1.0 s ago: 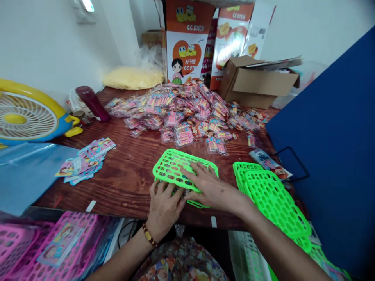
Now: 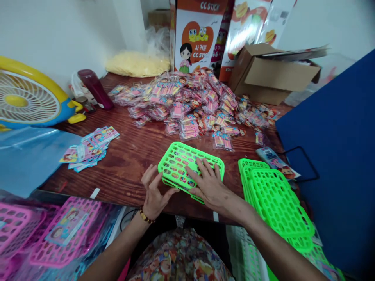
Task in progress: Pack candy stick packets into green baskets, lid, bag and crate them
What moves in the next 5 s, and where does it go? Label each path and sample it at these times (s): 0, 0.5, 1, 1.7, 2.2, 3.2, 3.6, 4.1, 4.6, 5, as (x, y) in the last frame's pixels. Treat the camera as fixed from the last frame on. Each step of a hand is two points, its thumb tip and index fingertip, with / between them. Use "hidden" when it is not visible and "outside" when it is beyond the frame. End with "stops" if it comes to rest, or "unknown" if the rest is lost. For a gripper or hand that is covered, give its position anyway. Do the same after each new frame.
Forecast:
green lidded basket of candy packets: (190, 171) (192, 170) (192, 170) (192, 169) (181, 173) (184, 174) (184, 175) (181, 176) (180, 174) (180, 172)
left hand: (176, 188)/(164, 173) (175, 188)/(175, 173) (176, 188)/(176, 173) (174, 184)/(175, 170) (180, 166)/(175, 151) (189, 175)/(184, 154) stops
right hand: (190, 188)/(185, 168) (188, 199)/(185, 172) (190, 195)/(186, 173) (197, 195)/(187, 183) (160, 211)/(158, 195) (201, 174)/(199, 168) (202, 173)/(201, 167) (185, 135)/(188, 146) (186, 136)/(187, 145) (202, 177)/(197, 171)

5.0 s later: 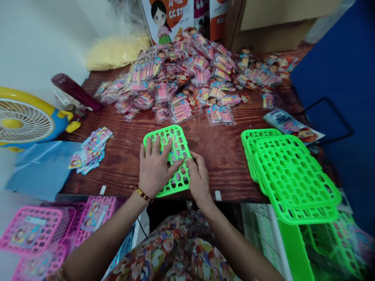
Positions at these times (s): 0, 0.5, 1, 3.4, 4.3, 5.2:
green lidded basket of candy packets: (168, 160) (167, 146) (170, 145) hidden (158, 164) (158, 164)
clear plastic bag: hidden hidden hidden (3, 162) (113, 141) (129, 121)
left hand: (181, 161)/(171, 140) (171, 149)/(167, 135) (166, 149)/(165, 136) (19, 165)/(31, 164) (106, 134)/(109, 132) (110, 128)/(113, 106)
right hand: (191, 162)/(187, 156) (183, 133)/(181, 129) (174, 154)/(171, 143) unknown

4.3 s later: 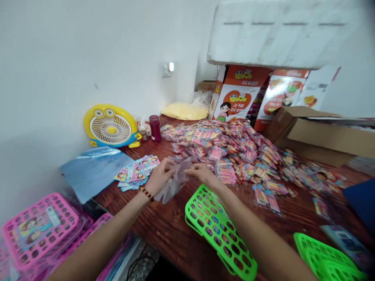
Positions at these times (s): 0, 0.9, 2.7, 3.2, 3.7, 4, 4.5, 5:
clear plastic bag: (175, 178) (195, 168) (260, 146) (217, 147) (202, 149) (194, 160) (190, 170) (183, 176)
left hand: (174, 170)/(175, 169) (180, 168)/(190, 153) (231, 139)/(268, 103) (192, 145)/(216, 120) (179, 148)/(194, 130) (166, 166)/(182, 146) (177, 186)/(188, 182) (167, 193)/(168, 194)
right hand: (185, 170)/(193, 174) (208, 167)/(207, 173) unknown

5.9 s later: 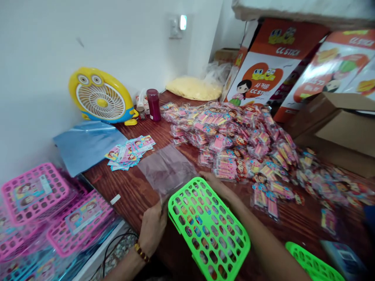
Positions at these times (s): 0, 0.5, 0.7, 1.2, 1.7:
green lidded basket of candy packets: (208, 228) (217, 244) (225, 251) (230, 255) (244, 265)
clear plastic bag: (168, 170) (196, 176) (202, 184) (207, 185) (214, 184)
left hand: (165, 205)/(172, 199) (187, 199)/(190, 200) (195, 210)/(197, 211) (193, 213)/(195, 203) (199, 208)/(199, 209)

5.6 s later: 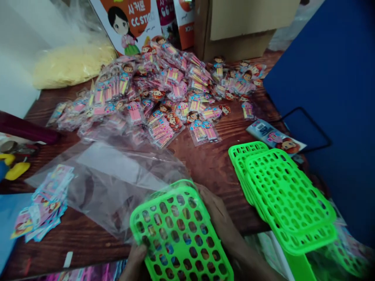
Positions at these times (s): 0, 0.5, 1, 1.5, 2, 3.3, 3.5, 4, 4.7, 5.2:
green lidded basket of candy packets: (180, 238) (188, 237) (189, 229) (190, 226) (171, 230) (171, 229) (168, 230) (149, 222) (141, 223) (154, 202)
clear plastic bag: (120, 183) (155, 180) (176, 174) (174, 179) (158, 187) (154, 188) (150, 189) (141, 191) (134, 192) (147, 175)
right hand: (203, 194)/(187, 185) (216, 203)/(199, 206) (222, 197)/(212, 189) (215, 232)/(209, 205) (197, 226)/(196, 203) unknown

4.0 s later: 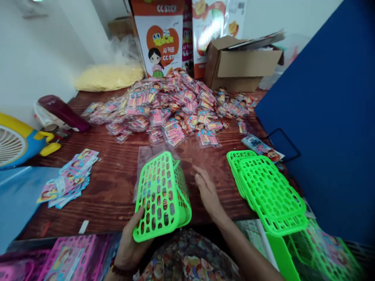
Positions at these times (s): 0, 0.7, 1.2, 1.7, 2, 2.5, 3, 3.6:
green lidded basket of candy packets: (162, 197) (162, 188) (171, 177) (169, 173) (169, 172) (165, 175) stops
clear plastic bag: (158, 172) (159, 165) (168, 157) (166, 156) (165, 154) (160, 161) (162, 161) (164, 167)
left hand: (147, 209)/(152, 200) (149, 196)/(147, 191) (157, 186)/(150, 184) (145, 198)/(143, 196) (153, 177)/(147, 171) (137, 199)/(139, 192) (159, 211)/(134, 186) (155, 206)/(151, 198)
right hand: (195, 177)/(190, 169) (179, 198)/(177, 173) (185, 204)/(185, 183) (180, 201)/(186, 173) (179, 185)/(177, 173) (174, 196)/(184, 169) (178, 207)/(188, 170) (182, 196)/(188, 176)

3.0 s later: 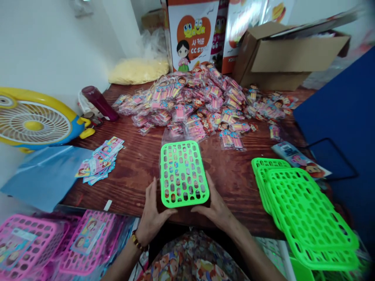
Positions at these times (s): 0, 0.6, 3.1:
green lidded basket of candy packets: (183, 174) (184, 174) (187, 160)
left hand: (174, 208)/(153, 178) (171, 201)/(168, 193) (107, 137)/(99, 145)
right hand: (194, 207)/(207, 171) (200, 197)/(207, 178) (214, 208)/(209, 205)

